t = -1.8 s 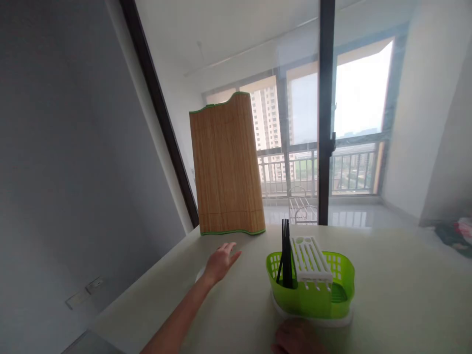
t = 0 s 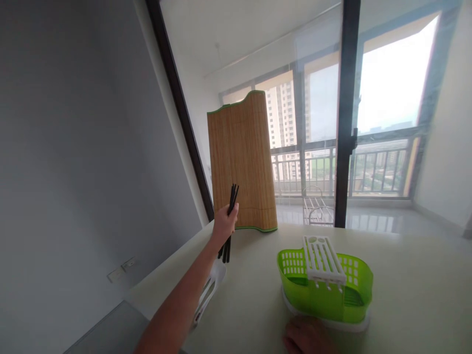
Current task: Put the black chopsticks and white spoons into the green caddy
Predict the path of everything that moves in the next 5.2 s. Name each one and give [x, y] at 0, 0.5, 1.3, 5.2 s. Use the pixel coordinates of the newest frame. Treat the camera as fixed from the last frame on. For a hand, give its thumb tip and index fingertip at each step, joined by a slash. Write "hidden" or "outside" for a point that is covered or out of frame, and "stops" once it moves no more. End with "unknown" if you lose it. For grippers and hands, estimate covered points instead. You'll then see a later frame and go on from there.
pair of black chopsticks: [230, 223] [196, 271] [193, 290] [186, 289]
pair of black chopsticks: [230, 223] [196, 271] [193, 290] [189, 291]
pair of black chopsticks: [230, 223] [196, 271] [193, 290] [193, 292]
white plastic spoon: [208, 291] [208, 291] [208, 291] [235, 285]
white plastic spoon: [211, 294] [211, 294] [211, 294] [240, 286]
white plastic spoon: [213, 297] [213, 297] [213, 297] [245, 288]
left hand: [237, 205]/[236, 221] [205, 263]/[203, 272] [207, 260]/[203, 261] [236, 306]/[242, 290]

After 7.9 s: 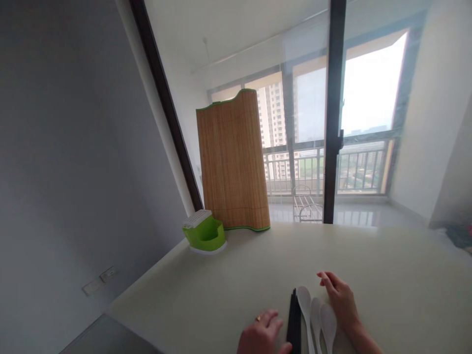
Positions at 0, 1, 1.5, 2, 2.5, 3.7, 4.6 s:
green plastic caddy: [204, 233] [248, 242] [307, 250] [321, 252] stops
pair of black chopsticks: [292, 321] [292, 321] [292, 321] [292, 321] [292, 321] [258, 313] [270, 265]
left hand: [273, 323]/[274, 305] [268, 250]/[272, 242] [344, 266]/[345, 268] [321, 263]/[325, 257] [286, 328]/[285, 330] [269, 308]/[272, 307] [267, 264]/[268, 261]

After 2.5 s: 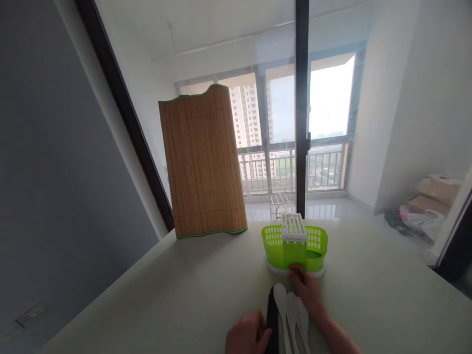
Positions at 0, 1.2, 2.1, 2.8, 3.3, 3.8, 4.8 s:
pair of black chopsticks: [271, 320] [233, 329] [244, 274] [247, 263] [272, 220] [279, 226] [274, 230]
left hand: [265, 332]/[264, 334] [247, 316]/[250, 313] [243, 270]/[245, 267] [250, 265]/[254, 266] [272, 223]/[273, 224] [278, 232]/[277, 235] [264, 305]/[264, 308]
right hand: [293, 272]/[289, 271] [276, 291]/[275, 298] [275, 293]/[273, 299] stops

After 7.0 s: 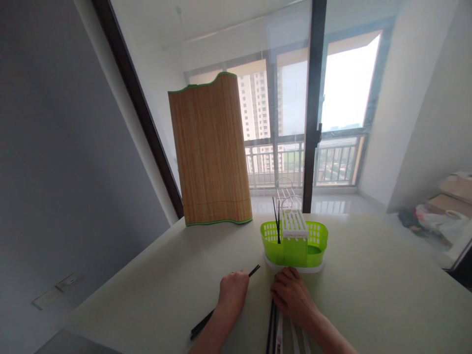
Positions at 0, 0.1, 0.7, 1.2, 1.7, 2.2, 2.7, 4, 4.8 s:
pair of black chopsticks: [226, 302] [236, 276] [261, 278] [244, 232] [271, 221] [276, 222] stops
pair of black chopsticks: [272, 326] [272, 326] [272, 326] [272, 326] [272, 326] [272, 326] [272, 326] [254, 278] [240, 232]
left hand: [239, 278]/[244, 281] [244, 270]/[248, 269] [262, 278]/[267, 275] [247, 234]/[249, 231] [272, 220]/[270, 221] [262, 232]/[264, 231] [271, 333]/[272, 324] [258, 285]/[260, 281] [247, 237]/[248, 234]
right hand: [273, 290]/[274, 295] [272, 291]/[271, 290] [263, 305]/[264, 307] [269, 299]/[262, 294] [269, 296]/[266, 299] [275, 287]/[269, 289] [278, 280]/[272, 278] [262, 320]/[262, 313] [269, 305]/[262, 301]

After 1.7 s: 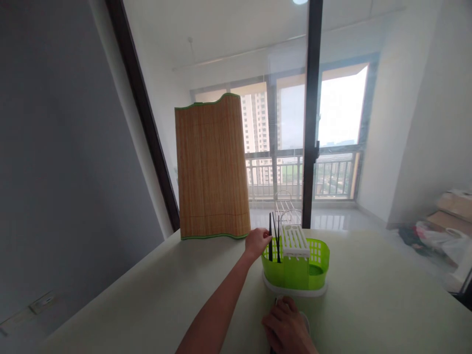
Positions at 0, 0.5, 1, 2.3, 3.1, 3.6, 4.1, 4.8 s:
pair of black chopsticks: outside outside outside [254, 304] [241, 251] [274, 236] stops
white plastic spoon: outside outside outside outside outside outside outside [269, 321]
left hand: [272, 236]/[270, 237] [261, 250]/[264, 248] outside [257, 311]/[259, 306] [247, 256]/[247, 252] [273, 239]/[272, 238] [268, 256]/[269, 254] [266, 291]/[267, 299]
right hand: [269, 324]/[266, 328] [275, 313]/[268, 315] [278, 305]/[272, 303] outside/[261, 346] [268, 335]/[261, 330] [270, 331]/[265, 332] [279, 303]/[272, 304] [282, 296]/[277, 295]

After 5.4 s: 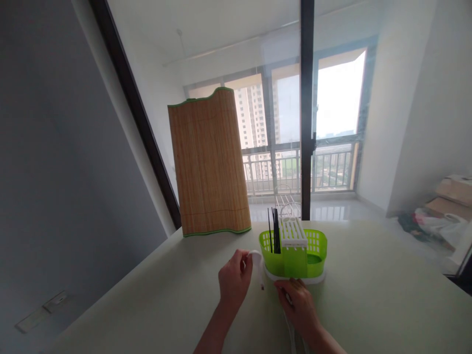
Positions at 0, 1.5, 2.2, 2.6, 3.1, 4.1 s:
white plastic spoon: [258, 268] [268, 237] stops
white plastic spoon: [291, 332] [291, 319] [267, 285] [259, 226] [267, 236] [267, 237]
left hand: [249, 254]/[248, 258] [284, 293]/[284, 294] [257, 258]/[256, 264] [248, 216]/[246, 217] [264, 228]/[263, 230] [292, 309]/[297, 311]
right hand: [281, 289]/[274, 289] [288, 279]/[283, 278] [285, 284]/[280, 282] [284, 284]/[279, 282] [284, 285]/[278, 283] [282, 281]/[278, 282]

